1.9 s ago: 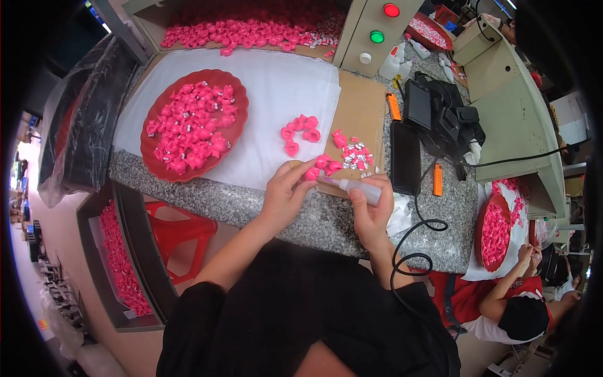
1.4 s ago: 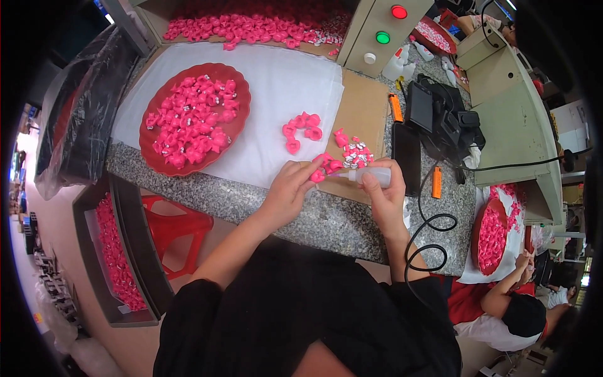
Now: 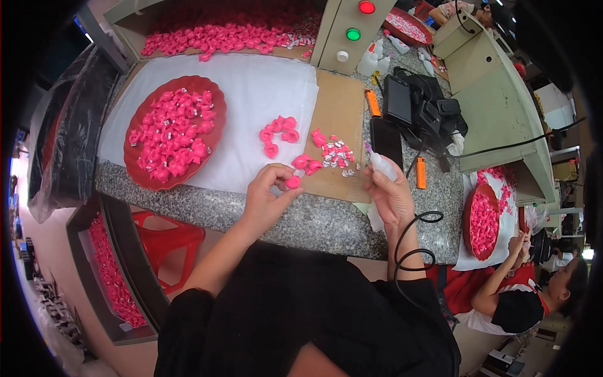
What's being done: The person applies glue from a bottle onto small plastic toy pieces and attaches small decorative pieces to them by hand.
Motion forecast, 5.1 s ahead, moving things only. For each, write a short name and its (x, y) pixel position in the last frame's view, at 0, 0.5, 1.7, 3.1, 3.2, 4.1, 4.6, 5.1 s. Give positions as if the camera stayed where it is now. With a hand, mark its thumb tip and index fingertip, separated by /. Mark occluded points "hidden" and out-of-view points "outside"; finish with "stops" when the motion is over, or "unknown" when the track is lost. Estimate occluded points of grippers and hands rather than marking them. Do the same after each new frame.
clear glue bottle: (382, 166) (369, 171) (342, 198) (330, 201) (330, 201) (332, 211) (332, 204) (328, 196)
pink plastic toy piece: (293, 182) (303, 186) (306, 193) (304, 196) (304, 195) (297, 188) hidden hidden
pink plastic toy piece: (301, 162) (301, 162) (301, 162) (301, 162) (301, 162) (301, 162) (301, 162) (309, 191)
left hand: (300, 191)/(291, 179) (310, 198)/(306, 187) (311, 203)/(311, 188) (307, 205)/(311, 193) (309, 204)/(313, 192) (290, 188)/(308, 189) (253, 154)/(246, 133) (303, 203)/(304, 192)
right hand: (377, 175)/(379, 158) (358, 172)/(360, 170) (322, 198)/(322, 197) (315, 196)/(314, 202) (316, 196)/(314, 202) (326, 186)/(321, 201) (338, 185)/(320, 191) (336, 183)/(323, 178)

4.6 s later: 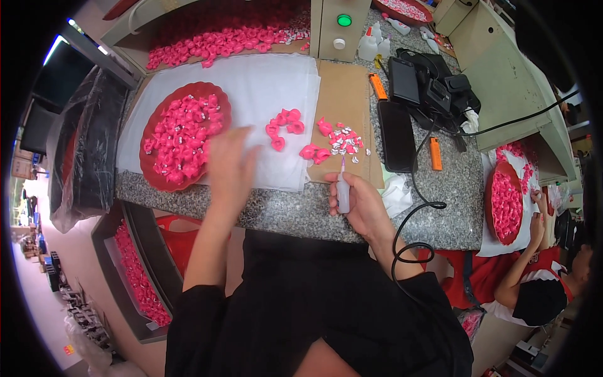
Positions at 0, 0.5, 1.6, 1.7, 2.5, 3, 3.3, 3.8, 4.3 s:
clear glue bottle: (343, 193) (336, 185) (348, 166) (350, 163) (354, 183) (350, 185) (349, 185) (353, 181) (354, 180)
pink plastic toy piece: (308, 152) (317, 181) (301, 166) (301, 165) (301, 168) stops
left hand: (259, 150)/(249, 131) (313, 194)/(313, 182) (304, 172)/(307, 164) (303, 171)/(307, 162) (306, 176)/(303, 165) (305, 177)/(302, 166) (306, 176)/(302, 167) (307, 180)/(306, 165) (302, 179)/(307, 160)
right hand: (348, 173)/(330, 180) (342, 171)/(330, 167) (353, 164)/(344, 161) (360, 161)/(351, 156) (344, 189)/(355, 175) (339, 190)/(351, 177) (339, 189)/(351, 177) (344, 185)/(355, 174) (344, 184)/(355, 173)

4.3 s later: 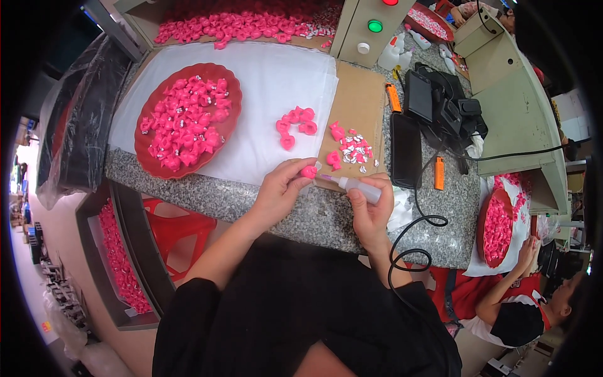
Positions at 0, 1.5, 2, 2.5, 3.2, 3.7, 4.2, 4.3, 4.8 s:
clear glue bottle: (362, 189) (363, 183) (390, 176) (388, 170) (360, 190) (356, 193) (348, 197) stops
pink plastic toy piece: (309, 172) (312, 178) (309, 175) (324, 184) stops
left hand: (308, 180)/(316, 162) (308, 184)/(323, 167) (312, 187)/(311, 172) (328, 196)/(323, 186) (326, 196)/(330, 175) (325, 191)/(329, 175) (324, 192)/(329, 182) stops
right hand: (351, 192)/(364, 182) (353, 185)/(367, 176) (387, 181)/(389, 167) (375, 173)/(377, 170) (338, 188)/(338, 187) (336, 190)/(336, 189) (332, 189)/(331, 188) stops

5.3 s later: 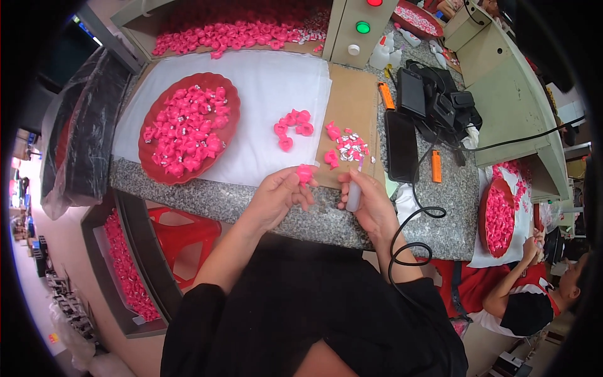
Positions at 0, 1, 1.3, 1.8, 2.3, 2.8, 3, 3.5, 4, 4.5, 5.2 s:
clear glue bottle: (354, 193) (350, 179) (354, 175) (373, 170) (358, 185) (357, 185) (357, 186) (359, 183) (363, 181) (368, 172) (362, 170)
pink plastic toy piece: (332, 158) (336, 167) (332, 169) (310, 165) (310, 167) (311, 168) (310, 168) (309, 168) (311, 171) (313, 179) (314, 184)
left hand: (299, 176)/(316, 170) (334, 175)/(328, 171) (337, 180)/(339, 169) (318, 175)/(317, 160) (314, 176)/(315, 163) (316, 177)/(316, 162) (316, 177)/(316, 162) (315, 177)/(315, 163) (310, 180)/(319, 161) (311, 186)/(325, 169) (311, 190)/(328, 175)
right hand: (354, 170)/(342, 179) (360, 164)/(347, 166) (366, 161)/(347, 165) (369, 172)/(374, 161) (348, 189)/(359, 177) (346, 189)/(359, 177) (345, 190)/(358, 178) (348, 188)/(360, 176) (353, 183)/(362, 173) (364, 173)/(367, 165) (355, 172)/(359, 164)

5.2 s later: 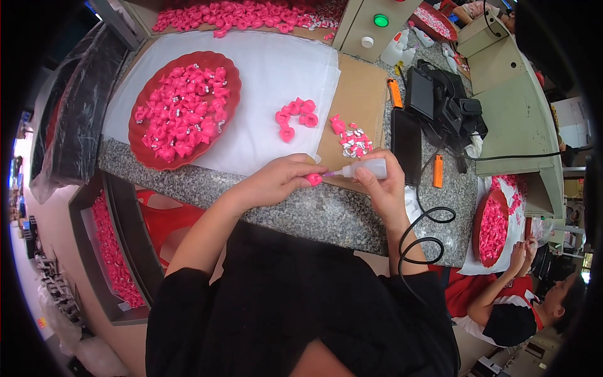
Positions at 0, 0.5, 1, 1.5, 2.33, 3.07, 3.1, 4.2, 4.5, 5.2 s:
clear glue bottle: (367, 169) (376, 171) (391, 168) (363, 152) (352, 178) (339, 187) (339, 187) (344, 186) (347, 183) (357, 166)
pink plastic toy piece: (287, 134) (287, 134) (287, 134) (287, 134) (287, 134) (287, 134) (287, 134) (287, 134) (297, 142) (320, 163)
left hand: (310, 185)/(329, 171) (309, 182)/(324, 165) (319, 184)/(315, 173) (317, 183)/(313, 171) (319, 178)/(321, 166) (316, 182)/(321, 170) (317, 182)/(322, 170) (247, 130)/(238, 112) (300, 141)/(295, 125) (326, 176)/(327, 157)
right hand: (359, 171)/(364, 163) (364, 172)/(370, 164) (388, 162)/(387, 156) (351, 155)/(356, 155) (329, 176)/(328, 174) (325, 175)/(322, 178) (325, 175)/(322, 177) (350, 165)/(337, 169) (355, 167)/(342, 164) (368, 168)/(358, 158)

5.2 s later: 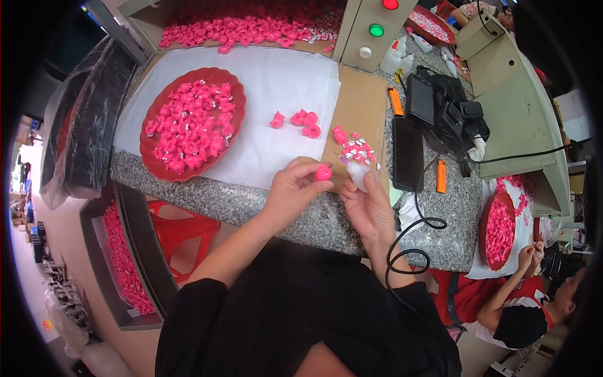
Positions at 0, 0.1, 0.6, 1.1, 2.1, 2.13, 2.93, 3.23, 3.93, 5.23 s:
clear glue bottle: (359, 175) (373, 174) (368, 194) (365, 193) (368, 190) (368, 190) (371, 179) (370, 178) (370, 179) (371, 170)
left hand: (330, 185)/(331, 167) (326, 185)/(325, 166) (320, 182)/(318, 170) (321, 183)/(319, 170) (316, 182)/(319, 166) (315, 181)/(320, 166) (313, 183)/(325, 172) (315, 185)/(327, 174) (314, 185)/(325, 175) (323, 189)/(327, 170)
right hand: (370, 177)/(360, 167) (376, 176)/(373, 164) (359, 195)/(368, 185) (354, 196)/(367, 187) (358, 192)/(368, 183) (358, 192)/(368, 183) (363, 182)/(369, 172) (360, 180)/(366, 171) (362, 180)/(367, 171) (363, 173)/(367, 167)

